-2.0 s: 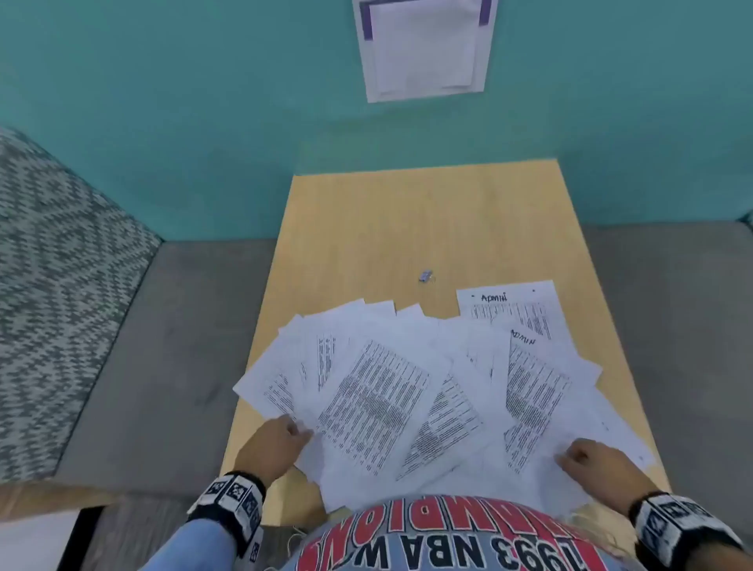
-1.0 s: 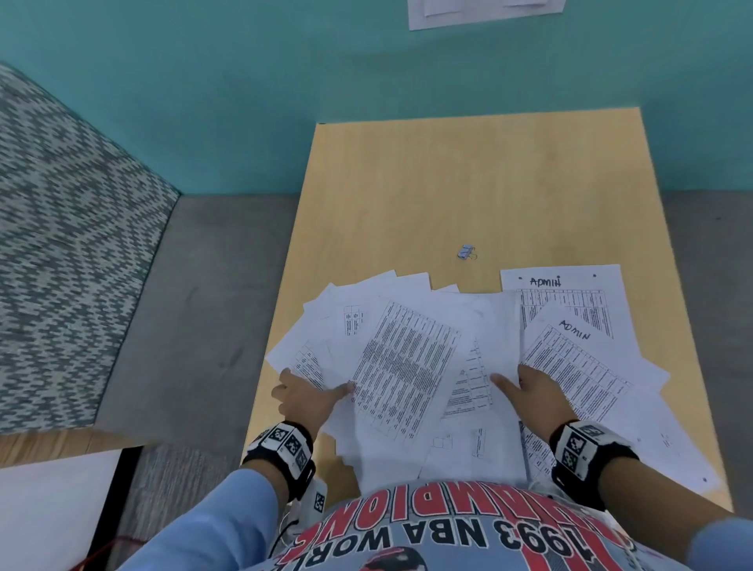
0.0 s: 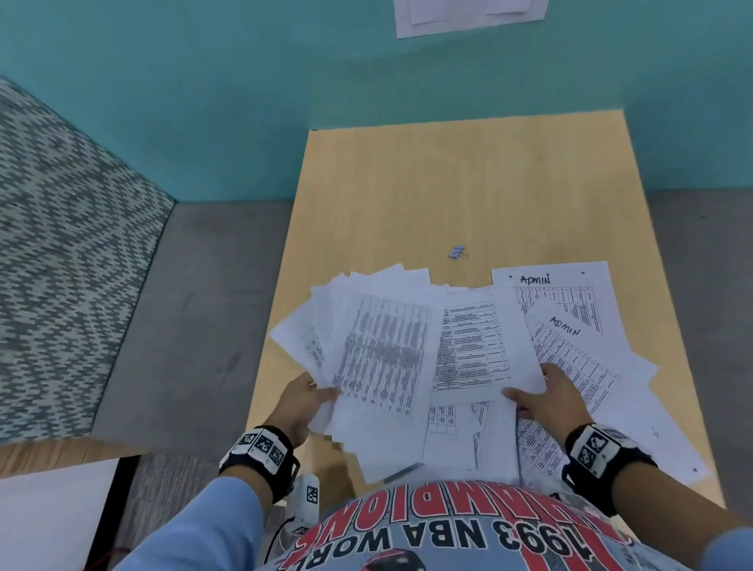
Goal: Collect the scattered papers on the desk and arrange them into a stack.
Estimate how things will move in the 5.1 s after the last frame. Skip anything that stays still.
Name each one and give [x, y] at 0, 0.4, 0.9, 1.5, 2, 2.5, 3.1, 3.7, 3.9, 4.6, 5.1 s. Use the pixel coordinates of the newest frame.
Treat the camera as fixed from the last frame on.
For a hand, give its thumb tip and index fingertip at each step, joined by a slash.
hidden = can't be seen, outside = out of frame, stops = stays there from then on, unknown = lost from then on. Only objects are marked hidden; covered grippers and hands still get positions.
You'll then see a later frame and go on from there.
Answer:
stack of printed papers: [398, 360] [402, 362] [383, 373] [394, 388] [419, 378] [429, 380] [449, 357] [486, 346] [492, 343] [493, 343] [484, 337]
left hand: [339, 391]/[338, 378] [351, 384]/[345, 378] [323, 397]/[325, 394] [334, 406]/[337, 404] [369, 388]/[348, 366] [390, 383]/[381, 372] [383, 386]/[388, 362] [401, 370]/[396, 345] [416, 379]/[409, 351] [422, 358]/[423, 336] [423, 345]/[411, 314]
right hand: [504, 390]/[525, 373] [539, 365]/[529, 367] [488, 343]/[498, 368] [463, 377]/[480, 367] [451, 372]/[468, 357] [472, 384]/[476, 377] [500, 375]/[497, 381] unknown

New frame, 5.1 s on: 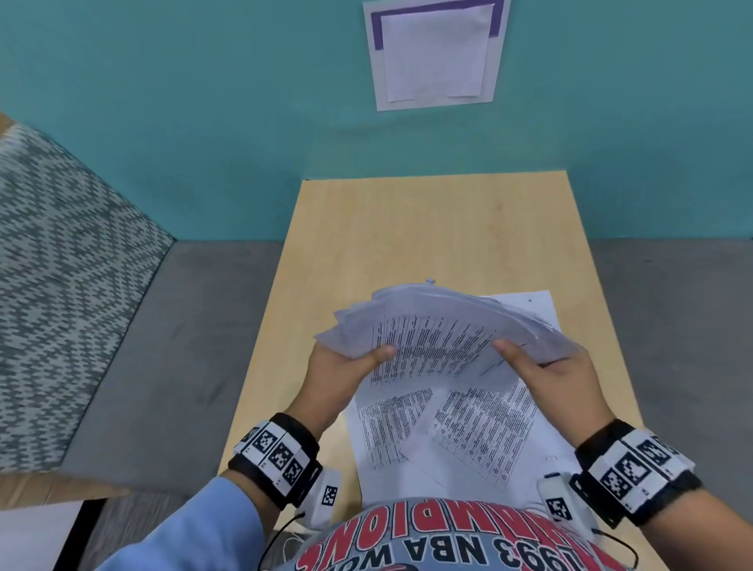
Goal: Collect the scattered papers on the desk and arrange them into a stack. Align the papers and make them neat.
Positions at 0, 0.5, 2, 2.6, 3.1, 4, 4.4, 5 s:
stack of printed papers: [438, 344] [453, 355] [430, 368] [439, 373] [462, 376] [432, 377] [318, 370] [289, 394]
printed sheets marked ADMIN: [485, 430] [485, 430] [485, 430] [485, 430] [485, 430] [485, 430] [472, 377] [453, 373]
left hand: [387, 351]/[378, 325] [393, 356]/[412, 352] [355, 373]/[354, 373] [402, 384]/[385, 356] [432, 369]/[403, 375] [411, 391]/[408, 369] [296, 373]/[287, 351] [269, 402]/[262, 381]
right hand: [498, 345]/[501, 345] [482, 363]/[472, 313] [507, 377]/[501, 372] [497, 387]/[493, 373] [531, 362]/[540, 341] [458, 388]/[463, 388] [418, 363]/[434, 354] [395, 368]/[416, 378]

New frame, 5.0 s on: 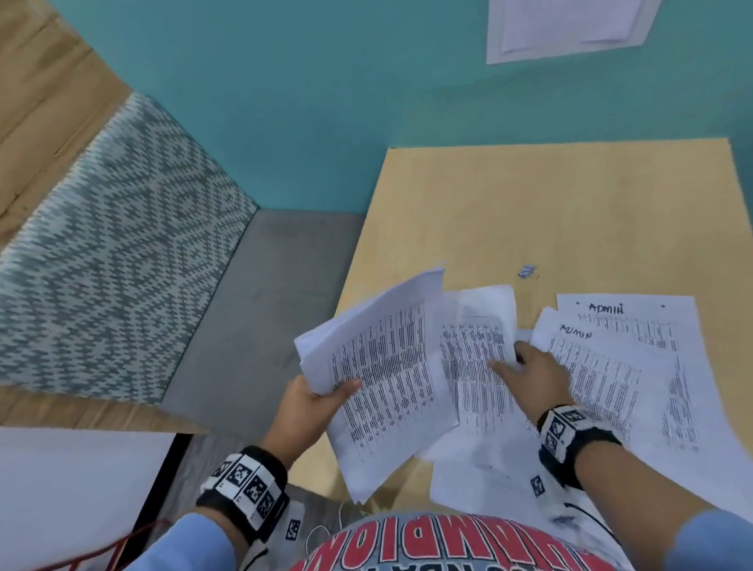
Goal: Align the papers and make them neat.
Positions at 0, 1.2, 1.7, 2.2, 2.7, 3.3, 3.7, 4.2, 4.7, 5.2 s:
stack of printed papers: [379, 374] [410, 388] [423, 372] [425, 373] [429, 364] [607, 369] [653, 349] [631, 379] [623, 385] [615, 376]
bunch of printed sheets: [665, 383] [618, 437] [625, 428] [626, 427] [725, 394] [651, 376] hidden hidden hidden hidden
printed sheets marked ADMIN: [588, 383] [623, 491] stops
left hand: [358, 380]/[352, 358] [392, 396]/[386, 389] [403, 381]/[396, 371] [406, 381]/[399, 369] [408, 371]/[402, 371] [558, 364]/[536, 323] [561, 374]/[556, 346] [547, 379]/[550, 361] [558, 384]/[552, 351] [554, 367]/[540, 335]
right hand: [489, 360]/[514, 374] [659, 457]/[730, 437] [682, 450]/[725, 428] [684, 442]/[699, 415] outside [707, 377]/[679, 341] [707, 392]/[719, 365] [681, 401]/[692, 381] [678, 397]/[682, 372] [678, 389]/[684, 359]

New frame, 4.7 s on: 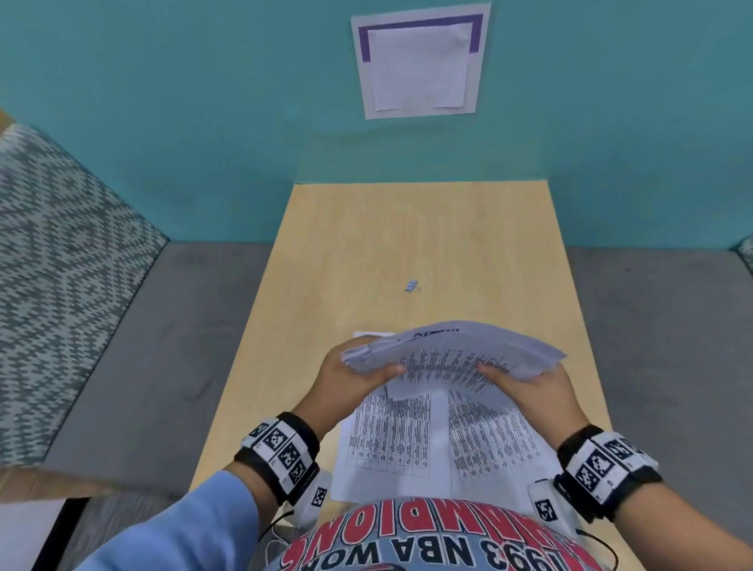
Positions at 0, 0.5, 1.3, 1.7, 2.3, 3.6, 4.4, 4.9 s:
stack of printed papers: [447, 363] [440, 356] [446, 360] [435, 337] [442, 367] [425, 356] [433, 366] [463, 344]
left hand: [402, 368]/[398, 342] [394, 353]/[385, 330] [397, 359]/[405, 333] [370, 331]/[343, 347] [369, 373]/[367, 373] [472, 390]/[498, 336] [462, 382]/[501, 371] [402, 335]/[387, 343]
right hand: [482, 366]/[487, 349] [481, 360]/[487, 339] [469, 365]/[469, 366] [509, 370]/[524, 350] [502, 381]/[501, 374] [499, 383]/[496, 364] [501, 385]/[494, 373] [509, 358]/[508, 347]

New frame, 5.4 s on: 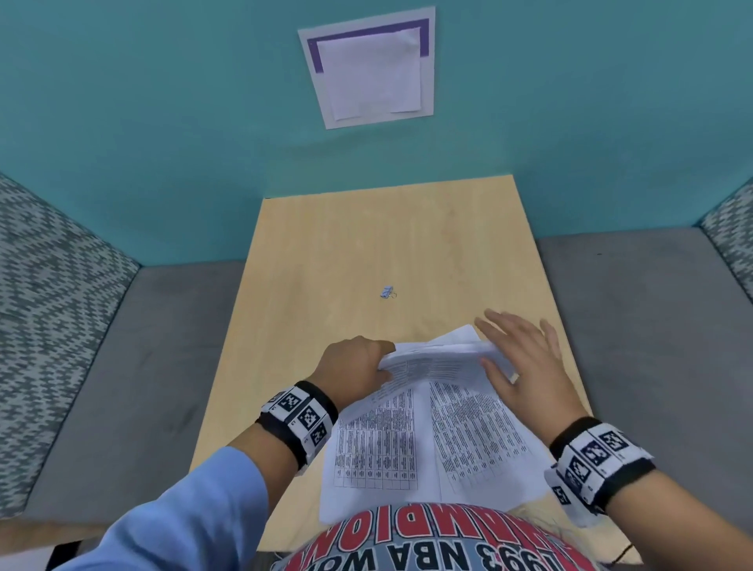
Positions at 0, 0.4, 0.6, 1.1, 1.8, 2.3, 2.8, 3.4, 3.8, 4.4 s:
stack of printed papers: [435, 367] [429, 366] [431, 367] [437, 361] [432, 361] [426, 365] [420, 336] [441, 323] [427, 348] [419, 349]
left hand: [388, 369]/[384, 361] [388, 367]/[384, 361] [387, 366]/[382, 360] [387, 367]/[379, 362] [382, 367]/[385, 361] [376, 365]/[395, 368] [351, 344]/[347, 305] [397, 333]/[384, 296] [403, 354]/[393, 314] [391, 369]/[385, 337]
right hand: [484, 361]/[480, 326] [484, 371]/[465, 345] [482, 362]/[474, 348] [486, 358]/[487, 362] [488, 344]/[481, 346] [450, 365]/[431, 353] [477, 337]/[458, 330] [464, 345]/[466, 321] [453, 355]/[452, 334] [436, 354]/[442, 345]

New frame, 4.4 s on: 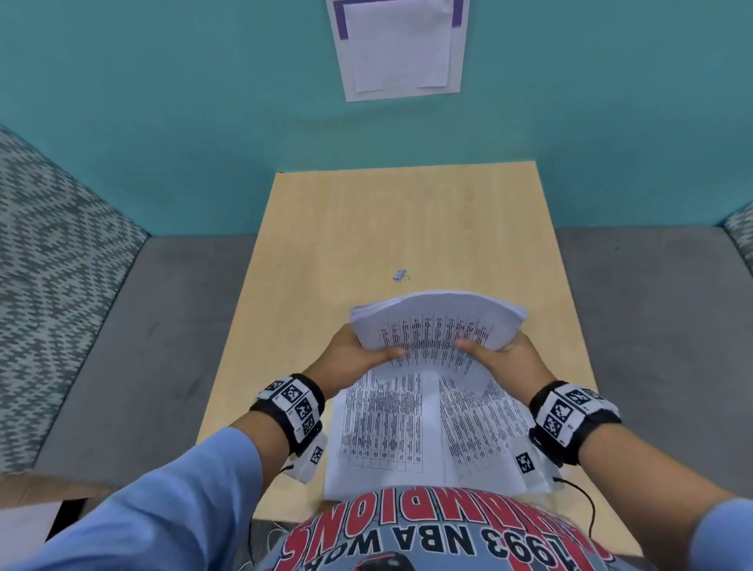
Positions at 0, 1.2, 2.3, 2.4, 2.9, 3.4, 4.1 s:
stack of printed papers: [435, 333] [283, 356] [331, 371] [404, 361] [439, 352] [424, 369] [428, 380]
printed sheets marked ADMIN: [384, 421] [413, 408] [462, 356] [448, 348] hidden hidden hidden
left hand: [406, 352]/[402, 319] [258, 359]/[257, 352] [310, 369]/[310, 364] [331, 357]/[337, 350] [391, 379]/[388, 356] [391, 379]/[385, 354] [391, 361]/[388, 355]
right hand: [454, 339]/[459, 331] [435, 401]/[456, 409] [506, 355]/[499, 348] [491, 350]/[484, 340] [467, 385]/[470, 354] [453, 379]/[458, 362] [452, 382]/[449, 363]

